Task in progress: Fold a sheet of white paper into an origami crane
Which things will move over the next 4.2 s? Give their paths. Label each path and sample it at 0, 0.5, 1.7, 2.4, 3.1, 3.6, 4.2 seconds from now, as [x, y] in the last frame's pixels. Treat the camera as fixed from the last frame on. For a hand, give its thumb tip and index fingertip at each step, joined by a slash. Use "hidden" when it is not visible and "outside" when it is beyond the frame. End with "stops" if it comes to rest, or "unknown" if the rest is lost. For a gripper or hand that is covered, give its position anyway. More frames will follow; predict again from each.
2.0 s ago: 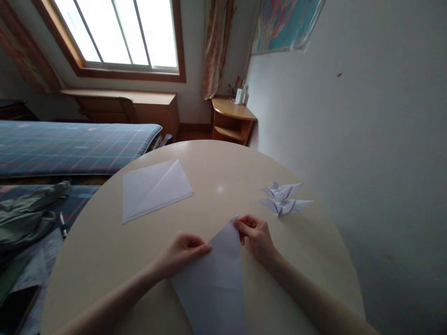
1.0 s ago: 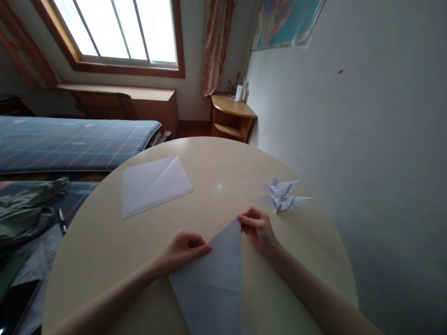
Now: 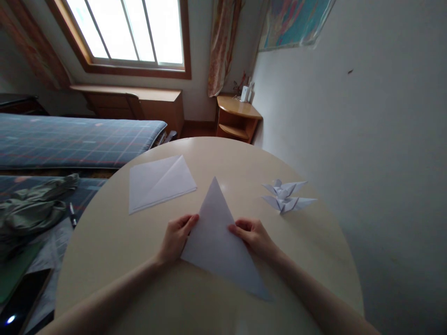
white paper sheet: [221, 246] [228, 227] [216, 220] [223, 218] [220, 221] [221, 223] [220, 211]
left hand: [200, 216]/[203, 225] [203, 218]/[204, 223] [200, 217]/[188, 228] [207, 242]/[216, 222] [206, 259]/[217, 235] [197, 248]/[209, 239] [194, 217]/[194, 227]
right hand: [230, 227]/[229, 234] [236, 214]/[236, 208] [223, 240]/[225, 209] [241, 213]/[250, 190] [243, 228]/[220, 219] [239, 229]/[222, 226] [269, 211]/[229, 224]

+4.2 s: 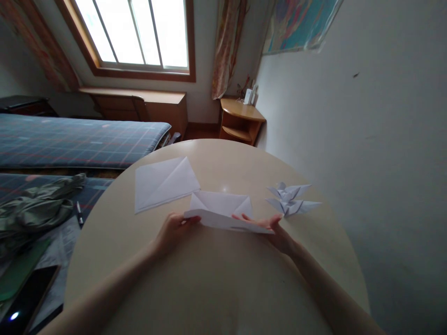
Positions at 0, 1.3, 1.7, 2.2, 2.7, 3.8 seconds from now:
white paper sheet: [223, 212] [220, 227] [216, 242] [219, 237] [219, 247] [225, 257]
left hand: [198, 218]/[198, 227] [203, 225]/[206, 223] [205, 240]/[200, 216] [206, 229]/[206, 229] [211, 237]/[209, 238] [229, 239]/[227, 233]
right hand: [274, 213]/[233, 226] [240, 221]/[234, 215] [237, 226]/[231, 215] [243, 215]/[247, 199] [245, 214]/[248, 224] [246, 215]/[246, 220]

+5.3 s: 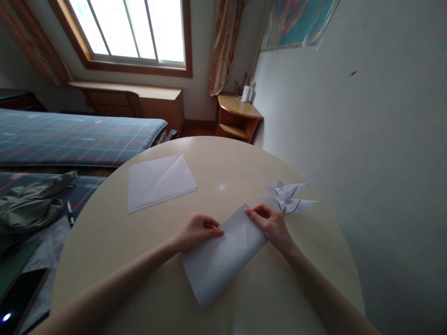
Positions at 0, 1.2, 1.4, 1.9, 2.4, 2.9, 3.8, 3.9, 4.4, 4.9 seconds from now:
white paper sheet: [222, 255] [221, 253] [221, 252] [221, 252] [220, 244] [222, 232] [227, 225] [227, 226] [226, 221] [225, 216]
left hand: [225, 233]/[223, 233] [224, 230]/[223, 234] [223, 228]/[224, 234] [223, 228]/[222, 234] [221, 221]/[220, 226] [215, 214]/[216, 216] [214, 213]/[214, 216] [215, 213]/[214, 216] [213, 211]/[213, 213] [210, 208]/[211, 209]
right hand: [246, 209]/[250, 217] [246, 209]/[249, 217] [246, 209]/[249, 216] [245, 211]/[250, 215] [251, 207]/[251, 200] [233, 224]/[229, 224] [240, 219]/[242, 224] [240, 220]/[243, 225] [237, 224]/[233, 226] [237, 226]/[234, 231]

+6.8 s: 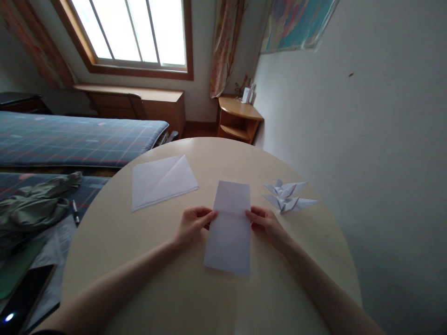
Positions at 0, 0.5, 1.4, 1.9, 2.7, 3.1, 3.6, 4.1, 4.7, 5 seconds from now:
white paper sheet: [230, 225] [230, 229] [232, 237] [231, 239] [230, 230] [223, 217] [222, 215] [223, 210] [233, 206] [228, 198]
left hand: [219, 213]/[219, 217] [220, 215]/[219, 220] [221, 219]/[219, 224] [222, 221]/[219, 226] [218, 213]/[217, 217] [213, 204]/[214, 208] [212, 202]/[215, 208] [213, 206]/[210, 195] [219, 220]/[222, 214] [204, 211]/[211, 207]
right hand: [244, 212]/[244, 217] [248, 210]/[252, 218] [251, 206]/[260, 213] [257, 202]/[263, 209] [242, 213]/[246, 222] [235, 226]/[239, 199] [222, 252]/[227, 208] [241, 225]/[230, 209] [265, 206]/[276, 189] [273, 202]/[285, 184]

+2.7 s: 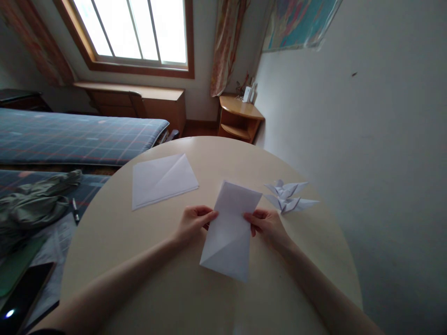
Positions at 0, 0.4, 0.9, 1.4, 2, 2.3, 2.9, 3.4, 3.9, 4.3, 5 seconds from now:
white paper sheet: [230, 230] [223, 217] [222, 215] [223, 210] [234, 206] [229, 198] [250, 233] [242, 193] [233, 200] [227, 226] [229, 248]
left hand: [219, 213]/[217, 217] [213, 203]/[214, 207] [212, 201]/[216, 207] [213, 205]/[210, 194] [219, 219]/[222, 214] [204, 210]/[212, 207] [213, 216]/[208, 227] [205, 199]/[203, 208] [208, 210]/[208, 202] [202, 194]/[212, 199] [228, 229]/[221, 224]
right hand: [243, 213]/[246, 222] [236, 226]/[240, 199] [222, 252]/[227, 208] [241, 225]/[231, 209] [266, 206]/[278, 189] [274, 202]/[286, 185] [258, 230]/[251, 196] [266, 207]/[264, 208] [260, 203]/[259, 204] [253, 209]/[256, 214] [247, 214]/[254, 222]

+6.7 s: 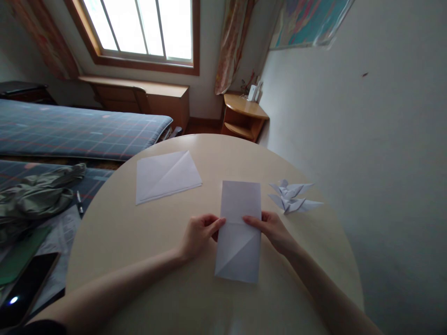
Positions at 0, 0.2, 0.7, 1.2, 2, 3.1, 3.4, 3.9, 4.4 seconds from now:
white paper sheet: [239, 229] [239, 229] [239, 229] [240, 229] [238, 231] [233, 218] [230, 214] [225, 207] [220, 202]
left hand: [225, 219]/[224, 229] [227, 221]/[225, 227] [228, 222]/[226, 227] [227, 222]/[226, 226] [227, 221]/[222, 226] [221, 212]/[216, 218] [219, 210]/[214, 215] [214, 205]/[211, 210] [210, 200]/[207, 204]

